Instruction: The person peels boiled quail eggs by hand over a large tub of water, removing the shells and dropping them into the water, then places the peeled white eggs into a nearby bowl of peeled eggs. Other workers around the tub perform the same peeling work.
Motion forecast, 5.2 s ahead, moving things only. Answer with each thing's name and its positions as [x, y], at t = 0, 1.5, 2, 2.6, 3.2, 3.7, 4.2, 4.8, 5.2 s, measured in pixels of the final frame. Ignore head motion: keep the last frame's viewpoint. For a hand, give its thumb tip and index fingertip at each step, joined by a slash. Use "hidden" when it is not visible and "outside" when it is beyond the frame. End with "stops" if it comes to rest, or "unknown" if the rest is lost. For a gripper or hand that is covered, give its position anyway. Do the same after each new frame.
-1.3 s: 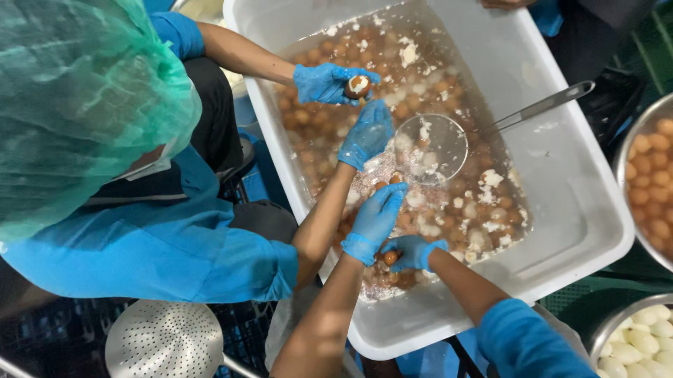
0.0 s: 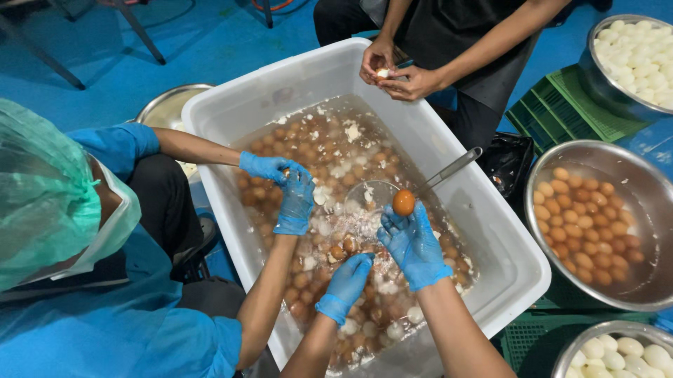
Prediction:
brown boiled egg: [404, 203] [446, 348] [443, 348] [414, 259] [367, 259] [368, 275] stops
left hand: [374, 254]/[378, 247] [370, 255]/[376, 246] [373, 256]/[379, 248] [398, 258]/[412, 253] [374, 266]/[369, 247] [378, 281]/[375, 263] [375, 273]/[374, 258] [369, 268]/[375, 258] [366, 266]/[373, 257]
right hand: [420, 200]/[395, 197] [439, 354]/[436, 325] [431, 346]/[428, 319] [401, 263]/[412, 241] [378, 264]/[378, 240] [378, 284]/[370, 261] stops

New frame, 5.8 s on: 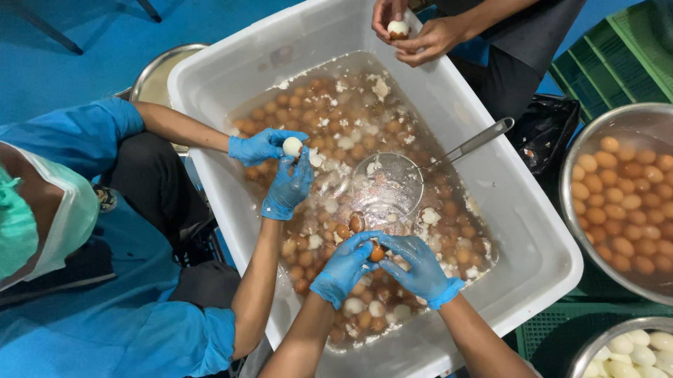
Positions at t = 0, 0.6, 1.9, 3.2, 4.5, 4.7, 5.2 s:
left hand: [373, 241]/[382, 232] [378, 245]/[387, 237] [379, 243]/[384, 229] [371, 238]/[378, 231] [369, 234]/[378, 223] [373, 240]/[378, 221] [385, 249]/[385, 226]
right hand: [384, 266]/[383, 242] [384, 269]/[380, 243] [384, 264]/[381, 241] [384, 261]/[383, 239] [386, 259]/[385, 240] [393, 246]/[392, 231] [390, 250]/[386, 233]

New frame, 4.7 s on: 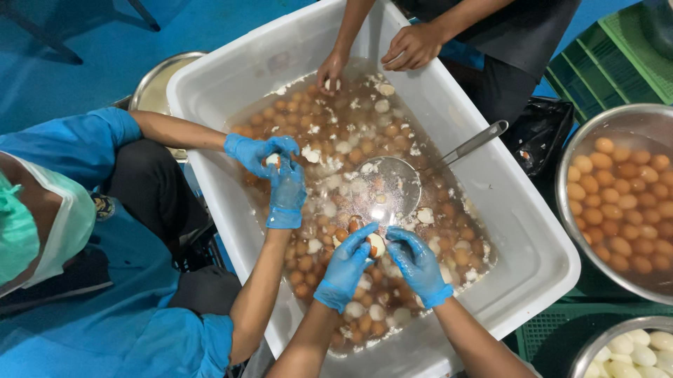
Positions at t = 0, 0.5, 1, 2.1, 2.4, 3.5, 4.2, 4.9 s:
brown boiled egg: [374, 246] [378, 246] [382, 249] [390, 241] [389, 241] [386, 244] [384, 247] [447, 225]
left hand: [370, 244]/[376, 224] [383, 252]/[383, 229] [375, 250]/[383, 233] [379, 248]/[381, 230] [374, 246]/[377, 228] [367, 251]/[372, 231] [366, 254]/[372, 235] [374, 262]/[360, 229]
right hand: [391, 250]/[390, 234] [388, 254]/[384, 237] [395, 249]/[390, 237] [390, 254]/[391, 229] [393, 246]/[391, 226] [381, 254]/[383, 229] [373, 253]/[374, 235] [423, 216]/[426, 211]

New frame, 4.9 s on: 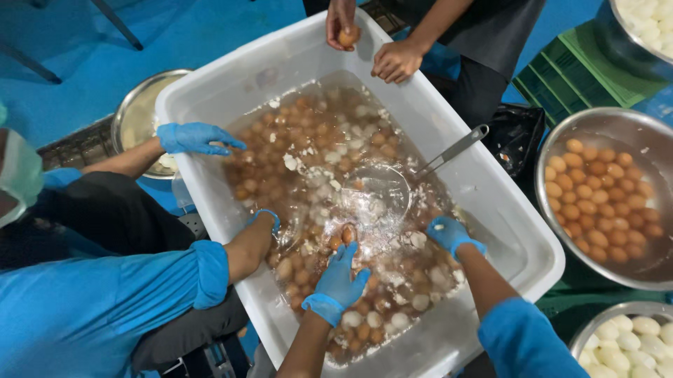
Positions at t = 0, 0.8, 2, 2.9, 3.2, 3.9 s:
brown boiled egg: [437, 228] [513, 249] hidden hidden hidden hidden
light brown boiled egg: hidden hidden hidden [379, 303] [433, 327] [453, 318]
left hand: [370, 269]/[354, 237] [374, 276]/[364, 248] [357, 258]/[345, 235] [360, 258]/[349, 234] [371, 260]/[360, 236] [400, 281]/[396, 256]
right hand: [414, 220]/[417, 216] [489, 244]/[483, 234] [357, 310]/[351, 302] [364, 309]/[362, 300] [421, 340]/[419, 314] [442, 331]/[444, 302]

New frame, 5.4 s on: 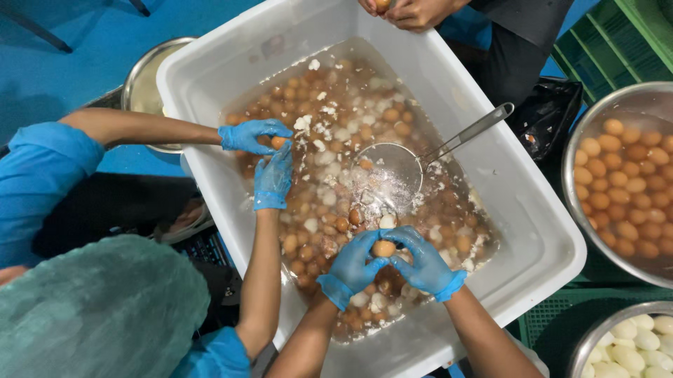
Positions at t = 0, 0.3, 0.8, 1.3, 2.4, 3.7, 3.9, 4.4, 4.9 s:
left hand: [388, 259]/[386, 232] [384, 254]/[378, 226] [390, 258]/[385, 231] [382, 244]/[381, 217] [374, 236]/[380, 220] [379, 231]/[381, 221] [380, 233]/[380, 220] [376, 227]/[383, 221] [373, 226]/[381, 219]
right hand: [390, 259]/[385, 236] [391, 256]/[390, 229] [391, 258]/[387, 237] [390, 260]/[392, 226] [388, 257]/[390, 230] [384, 253]/[392, 225] stops

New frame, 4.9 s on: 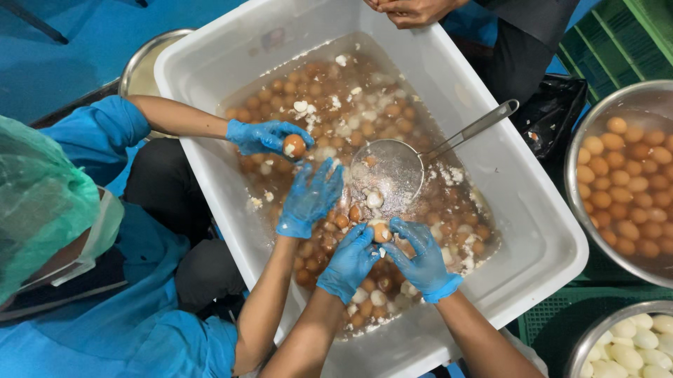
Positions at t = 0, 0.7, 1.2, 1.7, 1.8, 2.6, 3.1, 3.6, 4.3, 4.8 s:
light brown boiled egg: [381, 232] [381, 230] [382, 239] [383, 239] [382, 238] [387, 238] [400, 242] [536, 270] hidden hidden
left hand: [372, 222]/[380, 215] [376, 233]/[380, 206] [379, 245]/[383, 218] [375, 236]/[384, 217] [375, 234]/[385, 217] [380, 241]/[384, 221] [360, 223]/[356, 199] [363, 221]/[364, 202] [363, 230]/[367, 213] [357, 229]/[361, 212]
right hand: [386, 248]/[394, 223] [399, 241]/[402, 219] [392, 243]/[388, 226] [403, 234]/[397, 223] [403, 232]/[396, 221] [388, 243]/[390, 215] [400, 232]/[392, 206] [532, 245]/[530, 228] [618, 345]/[620, 309] [365, 262]/[356, 250]

